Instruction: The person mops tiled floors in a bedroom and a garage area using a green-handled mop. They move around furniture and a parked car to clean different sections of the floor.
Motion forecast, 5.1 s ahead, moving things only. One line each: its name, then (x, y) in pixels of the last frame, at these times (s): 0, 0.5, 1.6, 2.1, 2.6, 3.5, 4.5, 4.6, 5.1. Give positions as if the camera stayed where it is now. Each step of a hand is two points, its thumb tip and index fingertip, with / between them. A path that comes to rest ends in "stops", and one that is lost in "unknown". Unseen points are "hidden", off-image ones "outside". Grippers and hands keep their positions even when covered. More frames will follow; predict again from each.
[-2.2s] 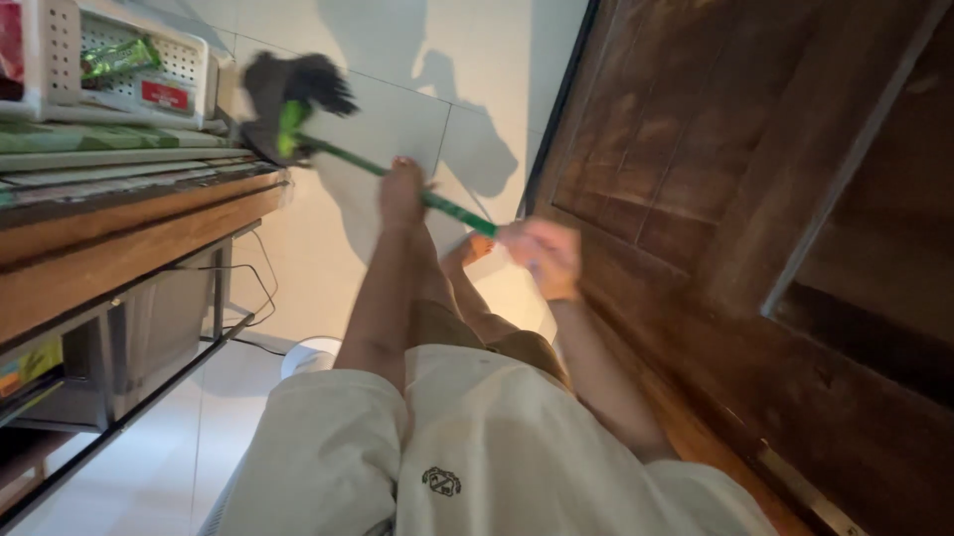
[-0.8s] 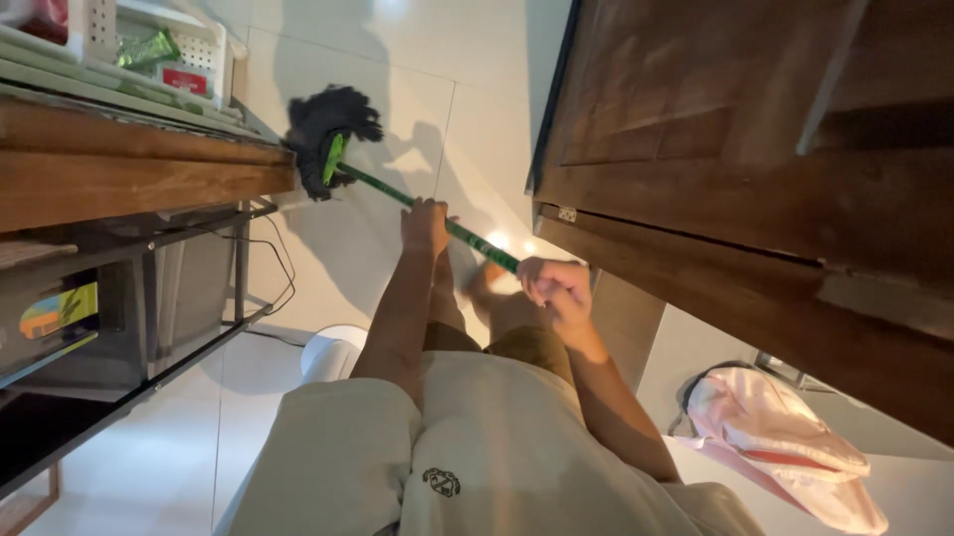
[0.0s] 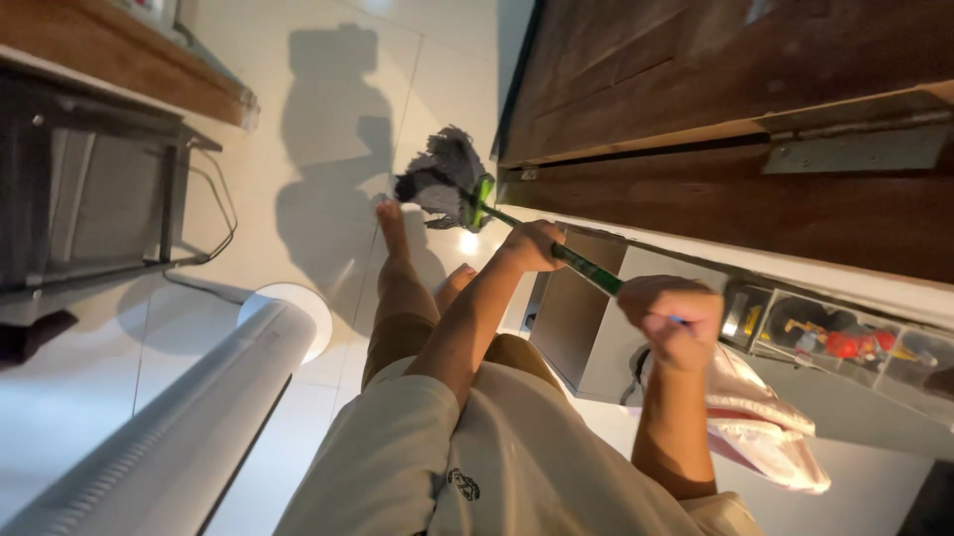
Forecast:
green-handled string mop: (507, 219) (416, 236) (477, 249) (565, 286) (414, 240) (515, 273) (371, 326) (365, 351) outside
left hand: (559, 257)/(554, 256) (475, 241)/(466, 242) (522, 282)/(531, 276) (606, 333)/(607, 330) (461, 286)/(455, 280) (560, 317)/(557, 311) (404, 311)/(407, 302) (403, 331)/(404, 321) (391, 468)/(370, 460)
right hand: (630, 328)/(640, 337) (561, 327)/(567, 336) (686, 359)/(653, 362) (775, 432)/(741, 439) (586, 351)/(575, 371) (728, 404)/(707, 420) (402, 418)/(389, 385) (387, 444)/(385, 432) outside

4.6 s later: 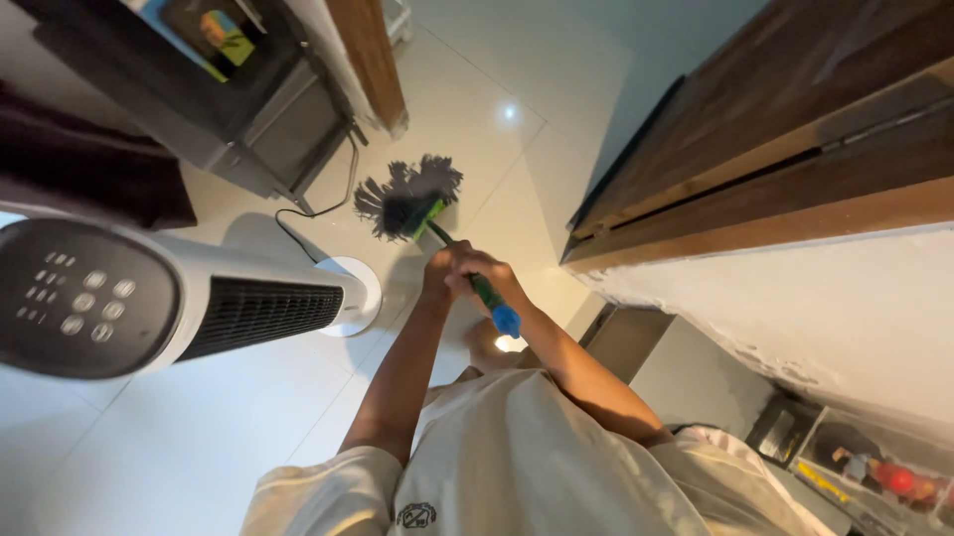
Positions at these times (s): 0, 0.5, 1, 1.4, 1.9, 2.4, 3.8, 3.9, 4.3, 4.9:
green-handled string mop: (444, 237) (405, 338) (304, 497) outside outside outside outside outside outside outside
left hand: (466, 264)/(470, 259) (432, 317)/(419, 301) (328, 460)/(338, 446) outside/(251, 533) outside outside outside outside outside outside
right hand: (445, 278)/(449, 265) (374, 343)/(416, 366) outside/(277, 529) outside outside outside outside outside outside outside

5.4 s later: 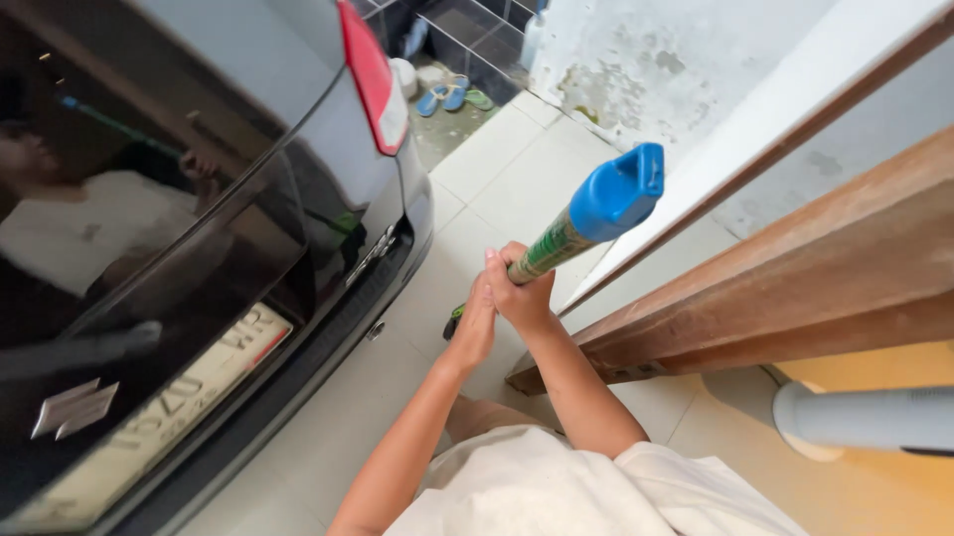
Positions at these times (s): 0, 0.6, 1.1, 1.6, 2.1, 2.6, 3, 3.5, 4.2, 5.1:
green-handled string mop: (516, 274) (552, 122) (567, 98) (557, 117) (572, 82) (602, 55) (671, 50) (679, 65) (685, 47) (654, 52)
left hand: (492, 281)/(517, 261) (567, 151)/(564, 117) (586, 149)/(592, 142) (557, 174)/(573, 174) (574, 132)/(586, 114) (596, 125)/(596, 123) (692, 107)/(686, 112) (690, 115)/(686, 119) (708, 95)/(690, 108) (676, 108)/(663, 115)
right hand: (491, 250)/(502, 285) (561, 87)/(562, 116) (578, 69)/(575, 89) (563, 92)/(563, 108) (583, 78)/(580, 91) (638, 45)/(638, 53) (749, 26)/(740, 36) (762, 44)/(758, 55) (753, 19)/(748, 29) (738, 36)/(735, 44)

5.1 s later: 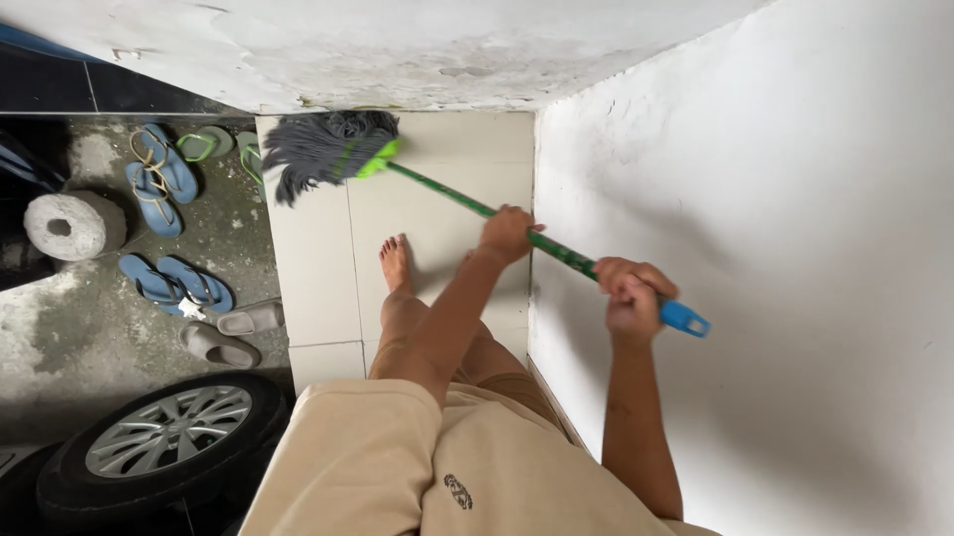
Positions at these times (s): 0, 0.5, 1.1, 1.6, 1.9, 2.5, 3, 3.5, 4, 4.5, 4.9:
green-handled string mop: (455, 195) (541, 220) (375, 260) (563, 266) (524, 293) (405, 340) (484, 375) (383, 374) (561, 405) (564, 402) (564, 335)
left hand: (539, 223)/(525, 232) (623, 253)/(603, 264) (462, 261)/(449, 271) (629, 296)/(608, 298) (605, 315)/(590, 320) (481, 334)/(472, 336) (563, 385)/(543, 386) (452, 363)/(439, 366) (606, 429)/(594, 427) (573, 444)/(571, 441) (554, 365)/(565, 348)
right hand: (623, 279)/(628, 303) (685, 318)/(696, 343) (521, 327)/(527, 342) (675, 381)/(690, 401) (670, 418)/(680, 432) (538, 466)/(541, 472) (587, 523)/(597, 532) (494, 493)/(500, 502) outside outside (590, 484)/(584, 477)

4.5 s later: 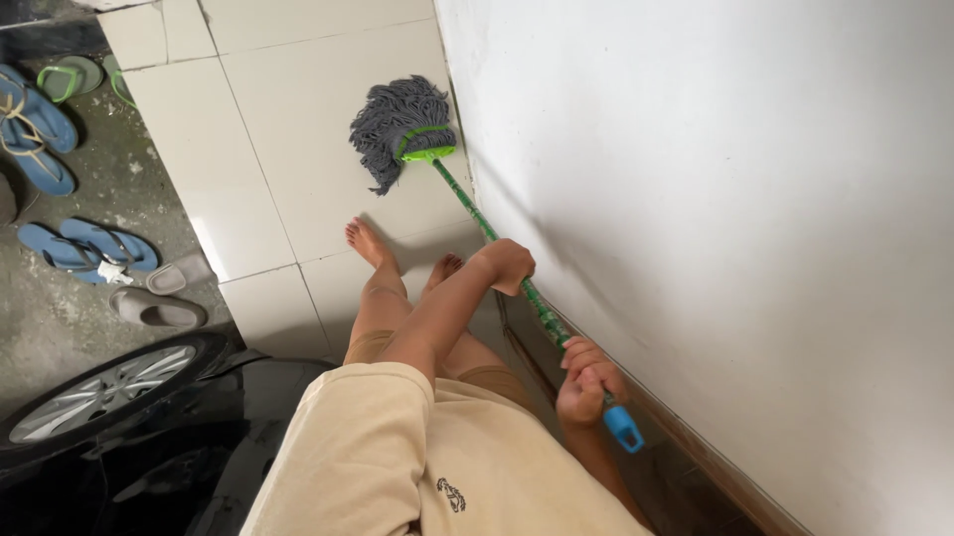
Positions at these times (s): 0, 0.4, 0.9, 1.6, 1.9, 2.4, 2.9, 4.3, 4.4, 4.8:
green-handled string mop: (474, 211) (453, 125) (501, 245) (281, 290) (302, 287) (447, 269) (297, 310) (362, 387) (387, 387) (485, 377)
left hand: (514, 282)/(513, 281) (471, 193)/(483, 174) (556, 290)/(553, 287) (377, 282)/(378, 286) (407, 290)/(406, 288) (521, 299)/(520, 301) (389, 306)/(391, 306) (438, 347)/(434, 349) (468, 350)/(462, 348) (555, 362)/(554, 357)
right hand: (588, 369)/(578, 386) (505, 276)/(499, 273) (629, 348)/(631, 375) (387, 355)/(412, 373) (436, 357)/(453, 373) (514, 398)/(535, 420) (411, 407)/(429, 414) (482, 482)/(500, 483) (514, 482)/(528, 485) (596, 511)/(616, 512)

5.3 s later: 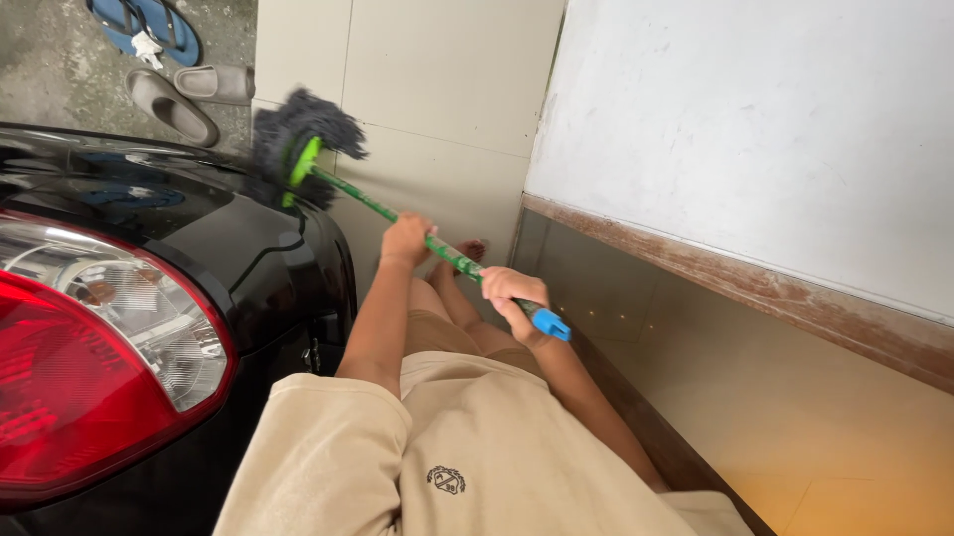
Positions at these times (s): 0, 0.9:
green-handled string mop: (370, 203) (470, 260)
left hand: (433, 237)/(430, 238) (542, 275)/(546, 273)
right hand: (498, 298)/(504, 315) (612, 355)/(628, 366)

